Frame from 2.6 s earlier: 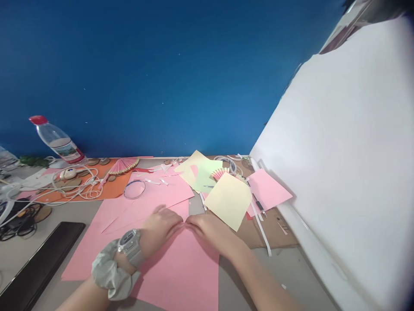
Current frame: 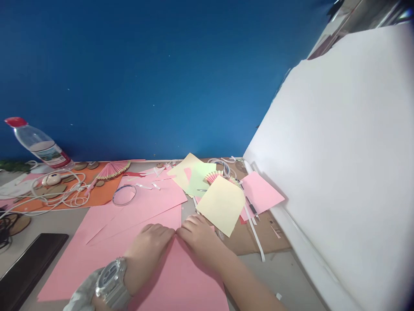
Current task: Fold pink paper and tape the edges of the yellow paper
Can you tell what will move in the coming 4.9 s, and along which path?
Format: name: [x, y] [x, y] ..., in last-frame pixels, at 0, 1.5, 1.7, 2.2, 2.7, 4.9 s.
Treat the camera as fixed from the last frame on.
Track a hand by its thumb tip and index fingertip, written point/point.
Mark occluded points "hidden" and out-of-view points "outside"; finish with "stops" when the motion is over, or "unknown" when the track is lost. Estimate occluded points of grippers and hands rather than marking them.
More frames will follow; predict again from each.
pink paper sheet: [179, 278] [178, 278] [170, 272] [157, 261] [157, 256] [185, 239]
left hand: [167, 237]/[173, 239] [154, 234]/[155, 235] [148, 231]/[150, 233] [138, 221]/[137, 224] [136, 217]/[134, 222] [165, 232]/[169, 215]
right hand: [188, 235]/[182, 238] [185, 230]/[179, 235] [187, 224]/[185, 234] [192, 218]/[189, 226] [203, 213]/[197, 218] unknown

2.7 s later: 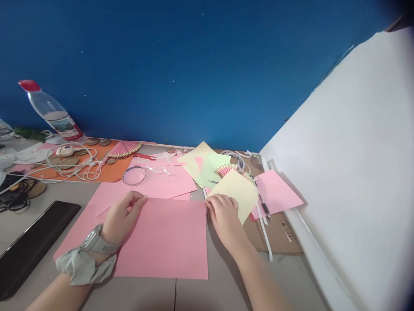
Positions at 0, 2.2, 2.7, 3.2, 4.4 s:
pink paper sheet: [165, 238] [196, 228] [190, 262] [178, 261] [182, 268]
left hand: [146, 198]/[143, 203] [175, 218]/[180, 202] [185, 191]/[180, 195] [184, 205]/[181, 211] [195, 213]/[187, 222]

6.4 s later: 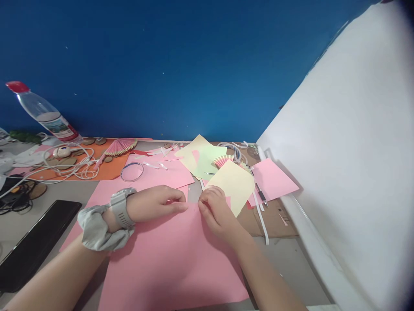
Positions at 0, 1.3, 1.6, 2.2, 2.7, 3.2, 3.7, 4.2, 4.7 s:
pink paper sheet: [178, 257] [170, 249] [171, 248] [172, 250] [174, 243] [173, 244] [173, 227] stops
left hand: [188, 204]/[180, 212] [165, 223]/[166, 197] unknown
right hand: [203, 203]/[201, 209] [184, 225]/[189, 200] [183, 225]/[189, 200] [184, 223]/[190, 199] [187, 231]/[191, 205] [188, 229]/[192, 205] [189, 225]/[188, 204] [189, 236]/[190, 208] [190, 233]/[191, 208]

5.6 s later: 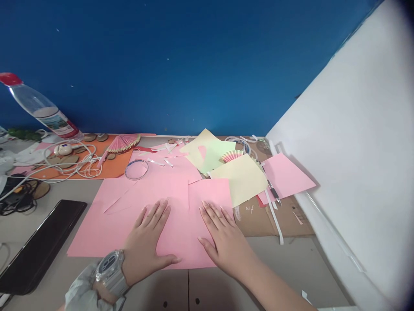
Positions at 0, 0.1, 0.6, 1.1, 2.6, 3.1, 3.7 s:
pink paper sheet: [181, 225] [181, 224] [180, 224] [180, 225] [180, 224] [173, 224] [164, 225]

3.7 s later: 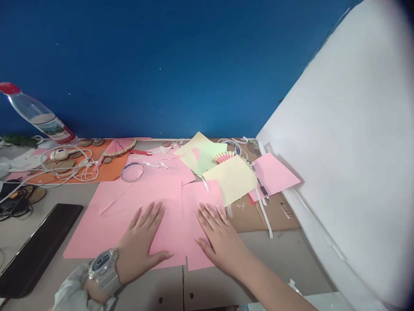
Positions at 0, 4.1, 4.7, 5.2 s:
pink paper sheet: [159, 225] [149, 237] [168, 231] [188, 197]
pink paper half sheet: [207, 223] [248, 190] stops
left hand: [169, 251]/[166, 209] [140, 211]/[142, 196] [156, 216]/[138, 189] [169, 178]/[170, 185]
right hand: [199, 238]/[195, 211] [156, 197]/[152, 195] [191, 206]/[194, 211] [212, 180]/[205, 169]

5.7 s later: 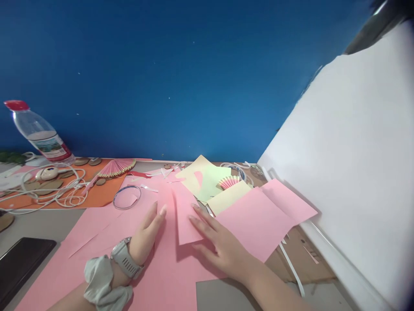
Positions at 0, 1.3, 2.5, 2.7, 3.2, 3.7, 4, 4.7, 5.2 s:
pink paper sheet: [181, 220] [187, 253] [199, 284] [195, 284] [190, 297] [188, 300] [189, 301] [192, 301] [193, 305]
right hand: [199, 243]/[191, 214] [204, 257]/[197, 233] [210, 269]/[210, 262] [200, 253]/[208, 251] [197, 257]/[211, 268] [197, 255]/[213, 267] [195, 257]/[210, 270] [200, 254]/[209, 263] [201, 252]/[209, 261]

